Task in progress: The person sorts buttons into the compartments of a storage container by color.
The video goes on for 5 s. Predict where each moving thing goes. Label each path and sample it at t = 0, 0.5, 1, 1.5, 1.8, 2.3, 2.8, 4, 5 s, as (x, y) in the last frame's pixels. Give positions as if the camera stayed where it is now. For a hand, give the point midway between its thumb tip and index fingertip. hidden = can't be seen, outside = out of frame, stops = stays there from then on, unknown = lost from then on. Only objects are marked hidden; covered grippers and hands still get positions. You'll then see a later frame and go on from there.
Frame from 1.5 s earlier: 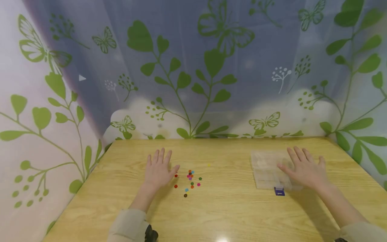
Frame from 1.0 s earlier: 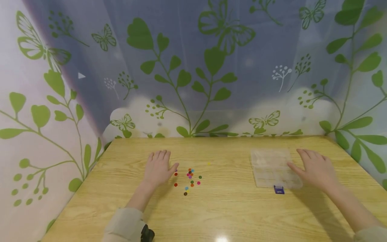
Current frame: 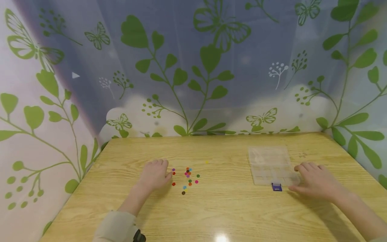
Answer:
left hand: (170, 168) (172, 168) (174, 167) (175, 169) (175, 168) (173, 169) (173, 168) (185, 161) (209, 167)

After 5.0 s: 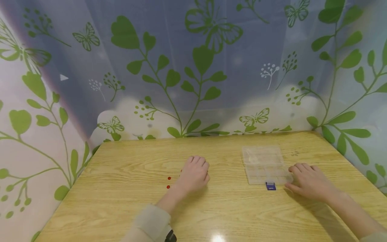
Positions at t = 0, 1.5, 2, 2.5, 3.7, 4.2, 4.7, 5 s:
left hand: (204, 168) (229, 166) (239, 164) (244, 164) (248, 162) (239, 160) (228, 161) (222, 162)

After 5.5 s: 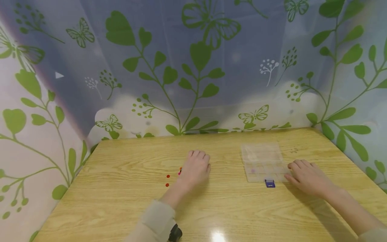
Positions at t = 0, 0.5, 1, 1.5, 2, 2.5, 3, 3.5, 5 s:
left hand: (207, 160) (195, 161) (186, 164) (178, 169) (182, 171) (182, 174) (183, 173) (186, 171) (213, 163)

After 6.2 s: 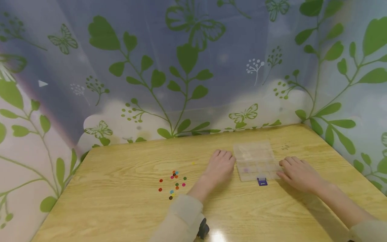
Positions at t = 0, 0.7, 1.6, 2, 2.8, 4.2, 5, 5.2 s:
left hand: (231, 161) (240, 161) (229, 159) (220, 159) (197, 158) (160, 167) (160, 177) (161, 178)

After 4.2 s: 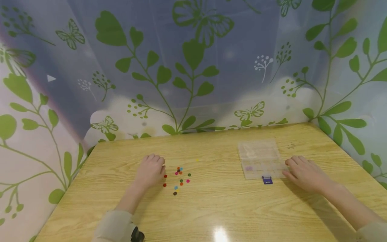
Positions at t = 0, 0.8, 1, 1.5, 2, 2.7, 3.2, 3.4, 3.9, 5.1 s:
left hand: (165, 163) (165, 173) (166, 174) (167, 174) (167, 174) (168, 171) (171, 170) (173, 169) (182, 167) (207, 159)

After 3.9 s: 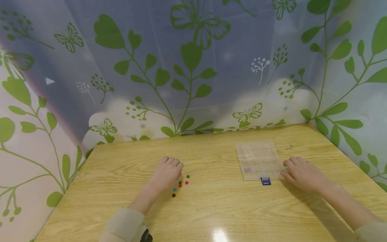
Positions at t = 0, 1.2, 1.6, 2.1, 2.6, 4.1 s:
left hand: (180, 168) (206, 160) (216, 161) (223, 162) (230, 162) (251, 159)

